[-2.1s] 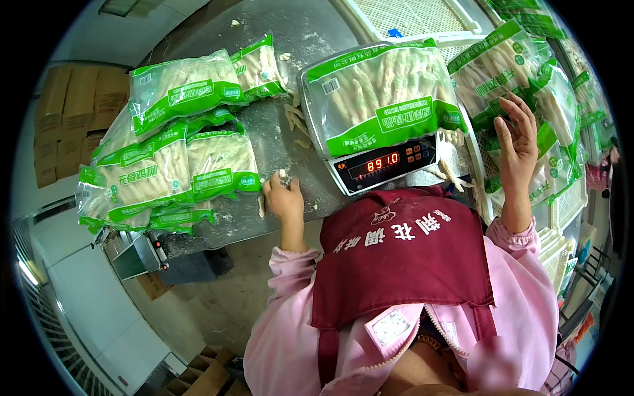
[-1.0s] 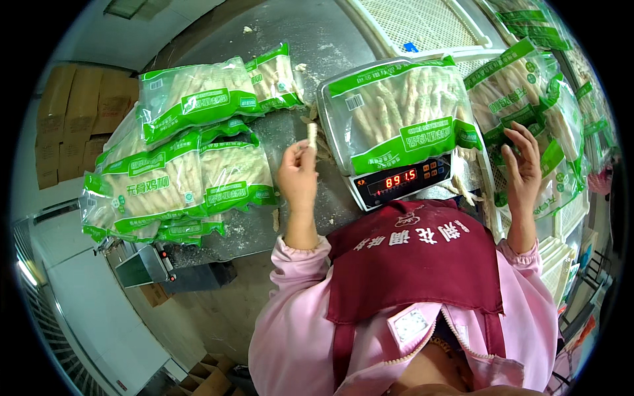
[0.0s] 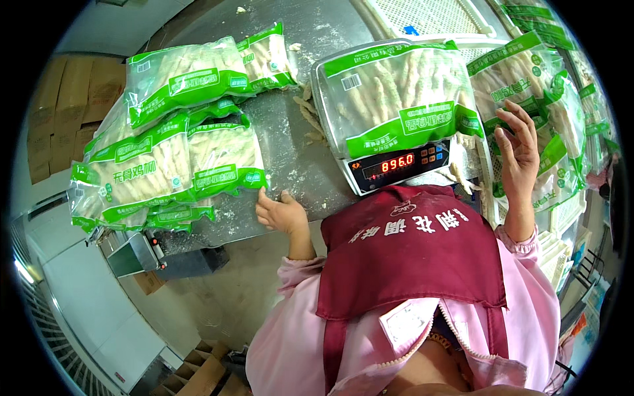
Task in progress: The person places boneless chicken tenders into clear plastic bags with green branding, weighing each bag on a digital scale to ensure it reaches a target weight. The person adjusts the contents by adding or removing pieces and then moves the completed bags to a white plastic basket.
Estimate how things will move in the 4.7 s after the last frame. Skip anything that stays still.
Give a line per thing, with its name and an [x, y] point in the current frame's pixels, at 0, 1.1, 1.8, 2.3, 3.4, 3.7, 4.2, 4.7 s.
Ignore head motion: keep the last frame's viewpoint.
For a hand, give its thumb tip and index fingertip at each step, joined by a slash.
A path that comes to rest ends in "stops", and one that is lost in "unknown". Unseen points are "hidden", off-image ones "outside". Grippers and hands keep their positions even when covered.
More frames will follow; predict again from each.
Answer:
small breaded chicken piece: hidden [312, 135] [344, 112] [300, 126] [298, 108] hidden hidden hidden
left hand: [285, 195]/[261, 192] [305, 141]/[300, 133] [344, 109]/[337, 105] [295, 128]/[297, 124] [296, 107]/[288, 100] [292, 101]/[282, 94] [308, 101]/[306, 86] [367, 147]/[354, 142]
right hand: [499, 131]/[500, 113] [492, 130]/[490, 113] [493, 133]/[492, 116] [490, 128]/[488, 111] [484, 122]/[480, 106] [459, 105]/[450, 89] [435, 94]/[425, 81] [330, 65]/[332, 56]

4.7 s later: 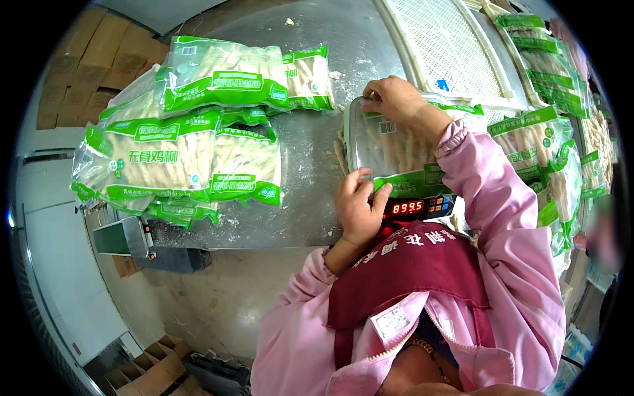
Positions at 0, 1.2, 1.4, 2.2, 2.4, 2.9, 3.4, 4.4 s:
green and clear bag of chicken tenders: [416, 148] [240, 160] [270, 155] [260, 155] stops
green and clear bag of chicken tenders: [550, 213] [550, 213] [546, 249] [520, 244] [499, 186] [401, 144] [411, 141] [411, 141]
left hand: [387, 189]/[376, 181] [208, 167]/[184, 170] [240, 141]/[207, 134] [511, 284]/[552, 223] [480, 211]/[487, 162] [339, 158]/[329, 143] [331, 157]/[328, 149] [313, 171]/[317, 172]
right hand: [369, 104]/[372, 95] [486, 173]/[488, 169] [542, 222]/[550, 221] [565, 240]/[570, 237] [504, 137]/[518, 140] [452, 116]/[456, 91] [539, 211]/[548, 201] [530, 211]/[536, 199]

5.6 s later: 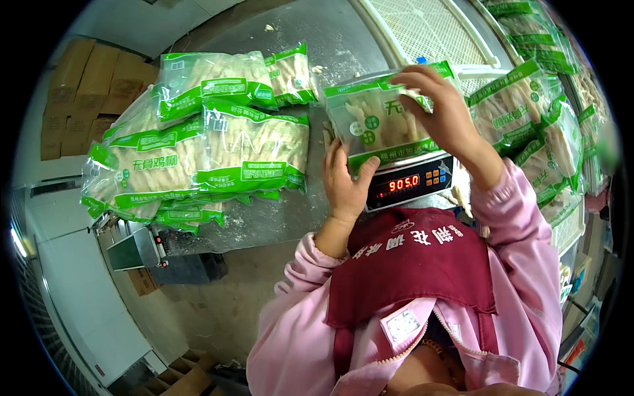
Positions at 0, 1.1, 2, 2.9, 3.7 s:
green and clear bag of chicken tenders: [388, 117] [165, 96] [178, 94] [143, 132] [143, 132]
green and clear bag of chicken tenders: [563, 134] [563, 134] [551, 134] [585, 138] [415, 123]
left hand: [374, 160]/[347, 142] [78, 158]/[87, 133] [202, 59]/[185, 44] [452, 75]/[459, 42] [366, 112]/[352, 114]
right hand: [403, 99]/[397, 81] outside [586, 155]/[585, 162] unknown

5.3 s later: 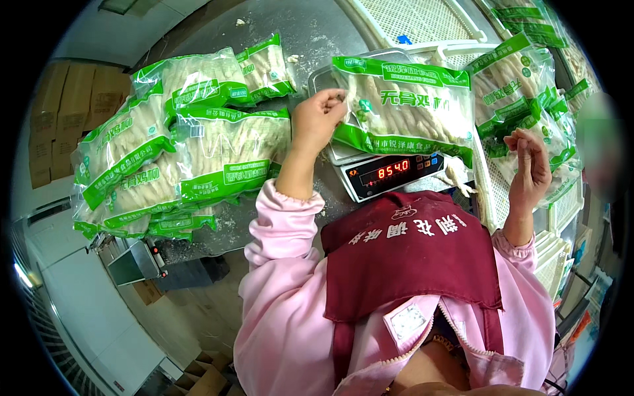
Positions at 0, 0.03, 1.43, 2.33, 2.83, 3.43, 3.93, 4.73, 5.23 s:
breaded chicken tender: hidden hidden hidden [303, 120] [361, 96] hidden hidden hidden hidden
left hand: [341, 109]/[339, 95] [346, 104]/[345, 89] [356, 101]/[361, 93] [304, 139]/[298, 131] [358, 102]/[357, 93] [319, 117]/[316, 102] [335, 124]/[314, 105] [371, 111]/[356, 92] [380, 141]/[374, 126]
right hand: [522, 145]/[520, 133] [522, 144]/[520, 132] [511, 150]/[508, 139] [500, 146]/[496, 136] [497, 144]/[493, 136] [499, 143]/[495, 133] [493, 140]/[488, 130] [387, 57]/[383, 42] [377, 46]/[378, 46]

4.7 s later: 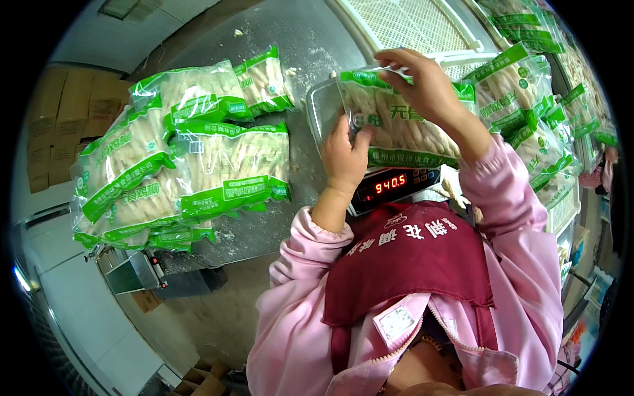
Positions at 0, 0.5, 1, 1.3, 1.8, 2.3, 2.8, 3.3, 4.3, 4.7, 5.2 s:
green and clear bag of chicken tenders: [406, 119] [403, 135] [237, 234] [149, 317] [178, 245] [200, 240] stops
green and clear bag of chicken tenders: [540, 150] [540, 150] [540, 150] [540, 150] [540, 150] [540, 150] [522, 156] [503, 147] [390, 124] stops
left hand: [367, 128]/[353, 109] [377, 161]/[371, 147] [196, 272]/[199, 254] [150, 303]/[155, 296] [176, 250]/[168, 250] [193, 243]/[186, 245] [304, 111]/[277, 88] [478, 162]/[470, 121] [313, 138]/[313, 133] [314, 139]/[314, 133] [342, 128]/[336, 129]
right hand: [383, 74]/[380, 58] [374, 64]/[375, 64] [282, 174]/[271, 180] [177, 257]/[172, 251] [322, 162]/[317, 159] [477, 141]/[480, 136] [564, 158]/[562, 157] [515, 84]/[526, 84] [528, 155]/[532, 144] [474, 170]/[475, 166] unknown

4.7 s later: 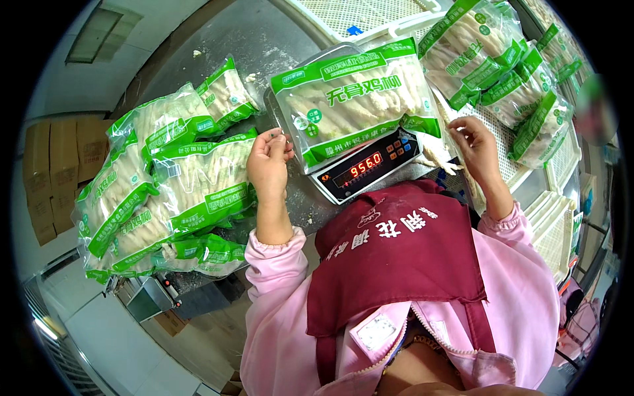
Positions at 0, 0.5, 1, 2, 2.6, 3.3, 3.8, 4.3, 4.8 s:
green and clear bag of chicken tenders: [354, 104] [354, 100] [352, 99] [352, 102] [352, 102] [351, 101] [284, 44] [168, 73] [173, 83]
bunch of breaded chicken tenders: hidden [298, 121] [263, 114] [234, 100] [301, 36] stops
left hand: [280, 137]/[281, 131] [306, 120]/[301, 122] [275, 123]/[277, 117] [238, 106]/[232, 97] [240, 81]/[235, 79] [314, 141]/[317, 139] [193, 72]/[207, 67] [144, 87]/[147, 89] [167, 69]/[149, 68]

